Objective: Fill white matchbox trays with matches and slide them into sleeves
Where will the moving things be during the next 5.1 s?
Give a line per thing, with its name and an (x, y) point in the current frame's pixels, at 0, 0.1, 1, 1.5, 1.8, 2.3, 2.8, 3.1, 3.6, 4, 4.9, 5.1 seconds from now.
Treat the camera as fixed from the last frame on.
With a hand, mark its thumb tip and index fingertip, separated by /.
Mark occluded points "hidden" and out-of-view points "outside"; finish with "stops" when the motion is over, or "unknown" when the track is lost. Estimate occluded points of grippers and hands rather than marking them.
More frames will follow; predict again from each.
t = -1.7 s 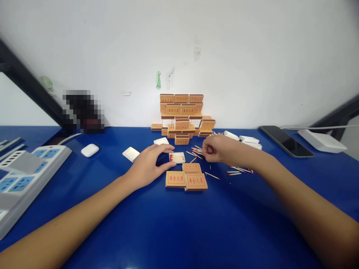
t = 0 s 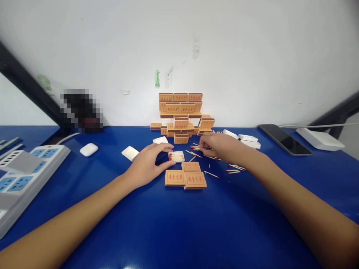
small bunch of red-tipped matches: (197, 148) (197, 148) (198, 151) (184, 152) (173, 154) (173, 156) (176, 156) hidden hidden hidden hidden hidden
right hand: (207, 150)/(206, 152) (207, 150)/(206, 151) (204, 153)/(205, 153) (191, 154)/(194, 155) (180, 154)/(181, 156) (176, 155)/(179, 156) (182, 154)/(181, 157) (176, 155)/(175, 156) (183, 156)/(182, 158) (178, 154)/(178, 156) (179, 153)/(180, 156) (180, 152)/(181, 155)

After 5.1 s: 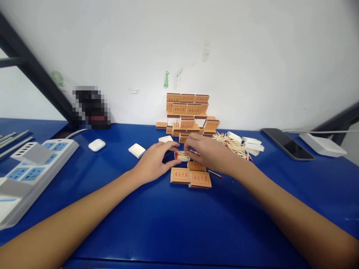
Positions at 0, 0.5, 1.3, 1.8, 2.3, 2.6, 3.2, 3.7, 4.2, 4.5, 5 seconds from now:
left hand: (180, 161)/(181, 146) (180, 160)/(181, 143) (180, 160)/(180, 141) (179, 162)/(179, 141) (179, 162)/(178, 139) (179, 162)/(178, 139) (179, 160)/(179, 140) stops
right hand: (187, 150)/(187, 154) (189, 147)/(183, 148) (184, 152)/(185, 155) (186, 151)/(176, 151) (188, 150)/(175, 151) (193, 152)/(180, 155) (200, 148)/(202, 151) (196, 147)/(199, 150) (201, 151)/(204, 152) (199, 150)/(201, 152) (197, 145)/(192, 145)

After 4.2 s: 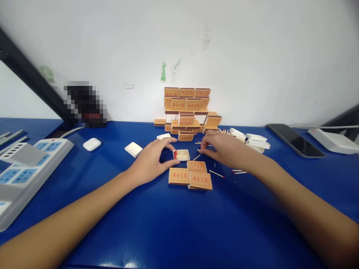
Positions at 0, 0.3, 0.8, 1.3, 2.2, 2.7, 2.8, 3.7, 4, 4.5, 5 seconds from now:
red-tipped wooden match: (200, 150) (199, 150) (192, 149) (184, 148) (181, 154) (180, 154) (180, 155) hidden hidden hidden hidden
right hand: (201, 150)/(205, 151) (199, 149)/(201, 151) (198, 144)/(192, 144) (185, 144)/(187, 147) (184, 151)/(183, 153) (185, 153)/(184, 157) (185, 152)/(185, 156) (183, 154)/(184, 156) (184, 154)/(183, 157) (187, 156)/(180, 160) (185, 153)/(181, 160)

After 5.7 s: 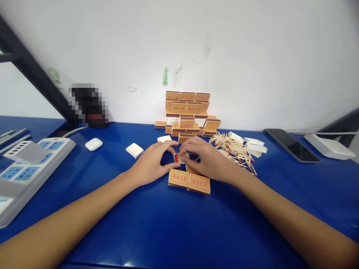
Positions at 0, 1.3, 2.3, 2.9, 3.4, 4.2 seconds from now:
white matchbox tray with matches: (180, 158) (181, 158) (199, 140) (208, 144) (211, 143) (204, 144)
orange matchbox sleeve: (160, 125) (160, 125) (160, 125) (161, 123) (161, 121) (179, 144)
left hand: (179, 164)/(181, 144) (179, 165)/(182, 145) (156, 134)/(154, 124) (163, 127)/(156, 123) (163, 126)/(154, 127) (177, 154)/(174, 136)
right hand: (183, 158)/(181, 160) (186, 154)/(187, 158) (203, 146)/(204, 139) (216, 151)/(216, 145) (217, 151)/(218, 143) (210, 155)/(209, 144)

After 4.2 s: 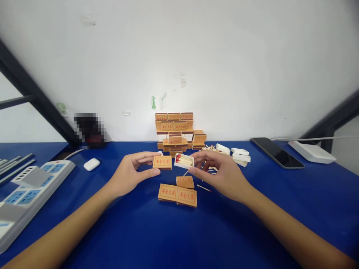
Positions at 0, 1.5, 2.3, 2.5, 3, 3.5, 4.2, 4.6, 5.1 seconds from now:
white matchbox tray with matches: (184, 161) (184, 167) (186, 172) (186, 172) (184, 171) (179, 176) (170, 176) (172, 178) (175, 172)
orange matchbox sleeve: (162, 162) (166, 165) (169, 171) (170, 171) (170, 169) (180, 177) (178, 173) (179, 175) (180, 168)
left hand: (162, 171)/(161, 154) (165, 172)/(162, 158) (167, 179)/(165, 161) (167, 179)/(166, 161) (169, 175)/(167, 157) (180, 184)/(177, 162) (171, 179)/(174, 165) stops
right hand: (189, 170)/(190, 159) (186, 176)/(188, 165) (183, 173)/(182, 170) (184, 173)/(180, 170) (183, 171)/(177, 164) (182, 176)/(186, 155) (170, 186)/(172, 168) (169, 188)/(173, 183) (175, 179)/(176, 168)

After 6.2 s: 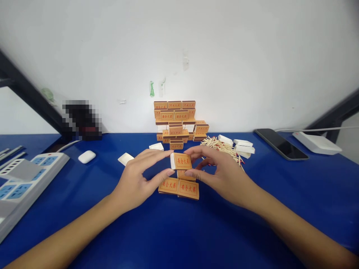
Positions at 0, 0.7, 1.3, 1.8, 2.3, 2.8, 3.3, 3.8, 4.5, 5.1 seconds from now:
orange matchbox sleeve: (182, 161) (187, 173) stops
empty white matchbox tray: (156, 147) (156, 147) (156, 147) (156, 147) (156, 147) (156, 147) (156, 147) (156, 147) (157, 159) (159, 162)
red-tipped wooden match: hidden hidden hidden hidden hidden hidden (204, 160) (208, 144) hidden hidden
left hand: (172, 169)/(176, 153) (174, 200)/(178, 170) (173, 197)/(181, 169) (180, 196)/(184, 168) (180, 199)/(185, 167) (181, 200)/(184, 165) (151, 152)/(150, 153) (149, 145)/(150, 141) (160, 165)/(158, 157) (157, 169)/(154, 161)
right hand: (186, 170)/(183, 157) (193, 176)/(191, 170) (194, 210)/(182, 158) (190, 196)/(181, 161) (191, 171)/(186, 157) (190, 168)/(185, 167) (203, 150)/(207, 158) (211, 144)/(208, 147) (218, 140)/(214, 142) (221, 149)/(224, 154)

